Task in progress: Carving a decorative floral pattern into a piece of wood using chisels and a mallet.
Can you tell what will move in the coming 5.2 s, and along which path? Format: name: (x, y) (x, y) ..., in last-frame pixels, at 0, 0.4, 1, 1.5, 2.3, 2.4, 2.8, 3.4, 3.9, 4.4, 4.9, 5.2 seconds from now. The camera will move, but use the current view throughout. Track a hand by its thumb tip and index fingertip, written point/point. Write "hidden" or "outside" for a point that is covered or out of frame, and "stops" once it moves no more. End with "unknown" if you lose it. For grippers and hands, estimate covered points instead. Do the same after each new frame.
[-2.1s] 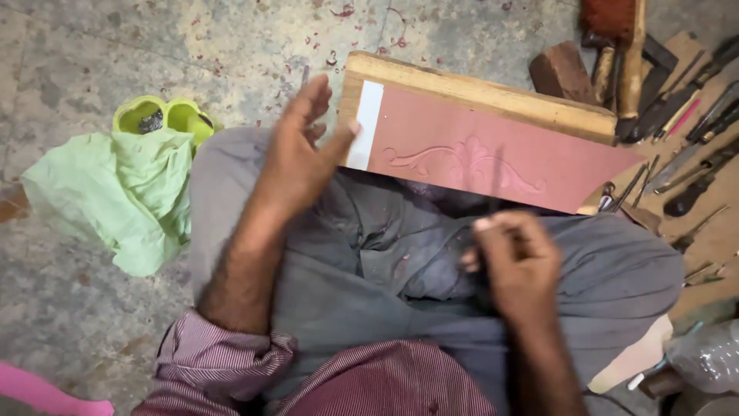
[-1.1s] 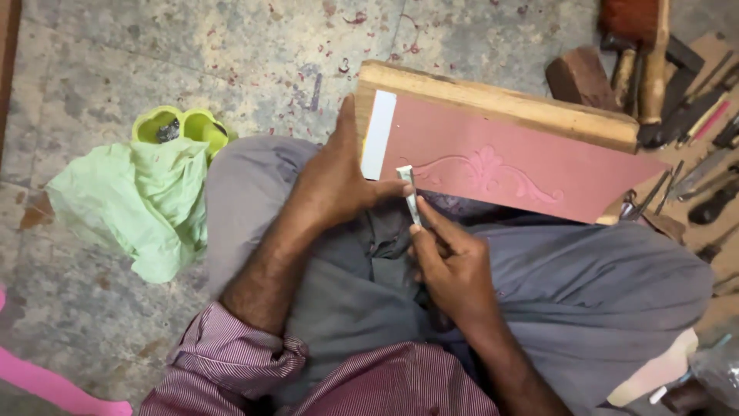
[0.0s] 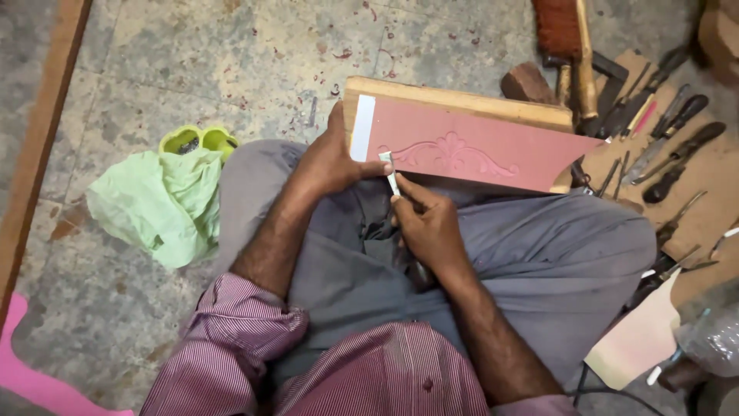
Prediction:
wide flat chisel with dark handle: (402, 214) (404, 211) (439, 189) (429, 205) (427, 205) (425, 204) (429, 203) (423, 196) (485, 185) (572, 179) (498, 199) (453, 235)
left hand: (388, 168)/(348, 102) (391, 168)/(346, 100) (386, 152)/(339, 101) (394, 165)/(351, 97) (396, 162)/(349, 102) (396, 162)/(349, 101) (396, 163)/(350, 102) (388, 159)/(346, 104) (378, 133)/(334, 95) (393, 151)/(325, 75) (397, 173)/(346, 89) (407, 192)/(419, 170)
right hand: (396, 198)/(393, 174) (398, 198)/(395, 174) (427, 181)/(426, 156) (414, 197)/(403, 170) (415, 194)/(404, 173) (414, 192)/(403, 172) (415, 192)/(403, 172) (413, 188)/(397, 168) (477, 169)/(479, 141) (573, 153)/(571, 144) (487, 188)/(489, 169) (444, 203)/(426, 183)

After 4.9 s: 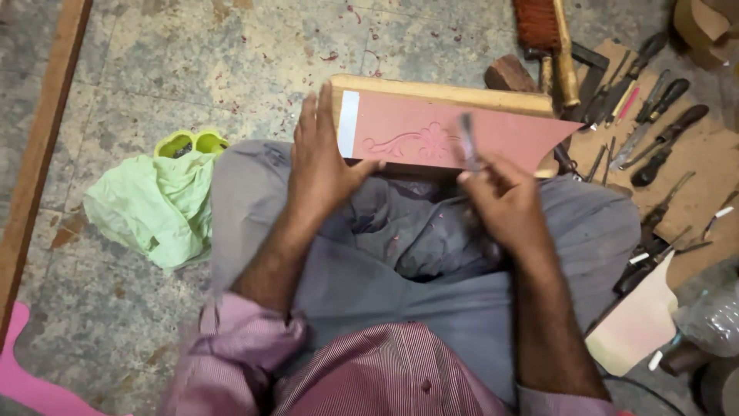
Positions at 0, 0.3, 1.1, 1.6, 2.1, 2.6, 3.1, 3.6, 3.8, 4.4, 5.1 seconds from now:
wide flat chisel with dark handle: (478, 185) (435, 221) (404, 124) (391, 143) (392, 131) (395, 143) (392, 144) (383, 146) (379, 145) (381, 126) (373, 149)
left hand: (380, 165)/(324, 83) (389, 181)/(399, 159) (281, 116)/(281, 108) (290, 118)/(292, 113) (293, 118)/(295, 114) (296, 118)/(297, 115) (298, 119)/(298, 115) (299, 120)/(300, 116) stops
right hand: (467, 174)/(469, 156) (424, 189)/(407, 172) (377, 149)/(382, 142) (370, 159)/(364, 152) (372, 154)/(367, 150) (379, 160)/(371, 151) (375, 163)/(370, 156) (363, 158)/(363, 153) (363, 158)/(364, 154) (361, 154)/(365, 149) (360, 158)/(362, 154)

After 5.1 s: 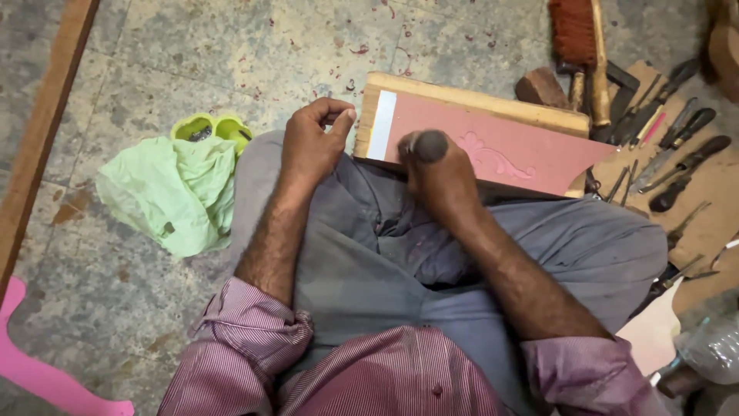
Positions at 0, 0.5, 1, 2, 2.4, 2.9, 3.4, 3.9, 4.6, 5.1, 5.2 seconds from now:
wide flat chisel with dark handle: (419, 147) (525, 140) (644, 176) (641, 179) (659, 185) (659, 180) (649, 182) outside (683, 136) (690, 127) (690, 127)
left hand: (350, 113)/(349, 110) (393, 143)/(357, 82) (402, 138)/(349, 80) (388, 123)/(356, 84) (387, 123)/(359, 87) (387, 123)/(361, 87) (396, 128)/(375, 90) (465, 207)/(474, 166) (414, 137)/(415, 136) (406, 119)/(407, 119) (391, 108)/(393, 109)
right hand: (405, 154)/(407, 150) (460, 168)/(458, 164) (540, 171)/(546, 167) (539, 172)/(542, 168) (542, 176)/(546, 172) (543, 171)/(547, 168) (539, 174)/(542, 168) (647, 175)/(644, 170) (629, 161)/(638, 166) (614, 99)/(623, 103) (603, 100)/(617, 101)

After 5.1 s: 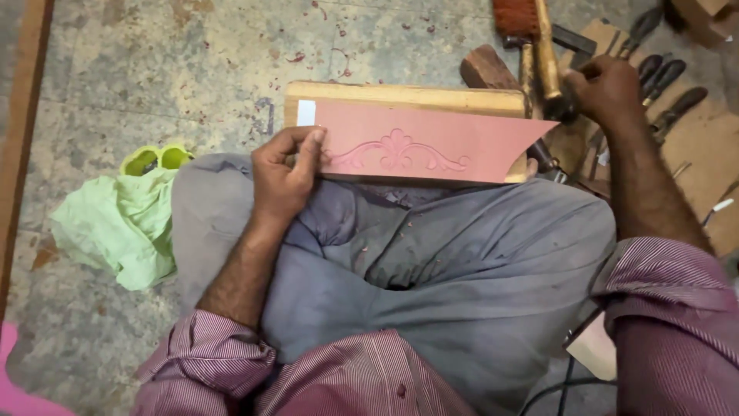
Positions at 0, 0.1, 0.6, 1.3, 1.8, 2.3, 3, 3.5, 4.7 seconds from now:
wooden brush with red bristles: (532, 25) (532, 25) (562, 13) (480, 161) (438, 152) (528, 144) (377, 156) (558, 28) (529, 39)
left hand: (320, 137)/(324, 136) (302, 129)/(307, 128) (286, 123)/(293, 125) (242, 111)/(254, 111) (204, 115)/(218, 111) (207, 114)/(222, 112) (215, 119)/(227, 117) (221, 115)/(231, 119) (253, 119)/(258, 122)
right hand: (568, 73)/(581, 74) (557, 75)/(574, 72) (591, 69)/(602, 57) (461, 256)/(476, 234) (435, 247)/(449, 231) (487, 227)/(522, 194) (426, 245)/(442, 208) (561, 81)/(560, 85) (561, 188)/(579, 184)

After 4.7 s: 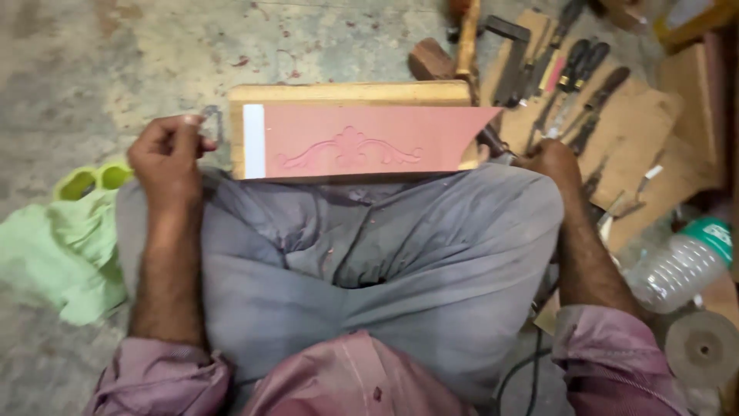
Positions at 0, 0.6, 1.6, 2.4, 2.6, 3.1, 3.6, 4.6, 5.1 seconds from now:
narrow chisel with black handle and brass ferrule: hidden hidden hidden hidden (605, 230) (635, 218) (403, 146) (360, 178) (361, 175)
left hand: (188, 118)/(195, 121) (204, 123)/(211, 127) (217, 129)/(220, 133) (226, 119)/(229, 120) (221, 121)/(225, 122) (228, 120)/(233, 122) (274, 141)/(274, 133) (368, 161)/(376, 174) (368, 162)/(377, 174)
right hand: (514, 163)/(530, 158) (580, 143)/(570, 144) (552, 177)/(555, 179) (595, 179)/(601, 178) (598, 210)/(610, 215) (636, 213)/(640, 208) (408, 159)/(415, 146) (374, 197)/(375, 172) (373, 196)/(374, 173)

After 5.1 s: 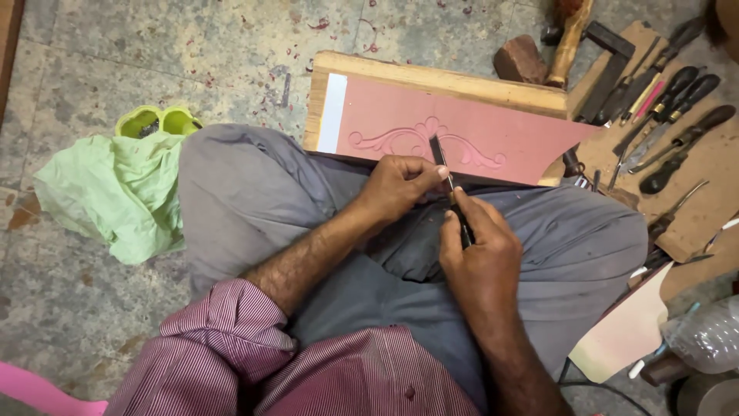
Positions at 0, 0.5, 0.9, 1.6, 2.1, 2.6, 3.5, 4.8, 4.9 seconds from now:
narrow chisel with black handle and brass ferrule: (451, 194) (451, 193) (453, 193) (451, 189) (448, 186) (451, 184) (467, 188) (449, 184) (460, 183)
left hand: (444, 171)/(449, 184) (444, 171)/(448, 182) (444, 173)/(447, 185) (441, 170)/(445, 181) (441, 168)/(443, 183) (443, 169)/(443, 182) (422, 115)/(412, 111) (447, 172)/(440, 181) (442, 165)/(437, 166)
right hand: (451, 214)/(458, 190) (451, 213)/(457, 189) (454, 213)/(460, 190) (453, 208)/(459, 183) (452, 203)/(458, 181) (452, 199)/(455, 178) (467, 202)/(474, 179) (450, 198)/(458, 178) (457, 196)/(462, 174)

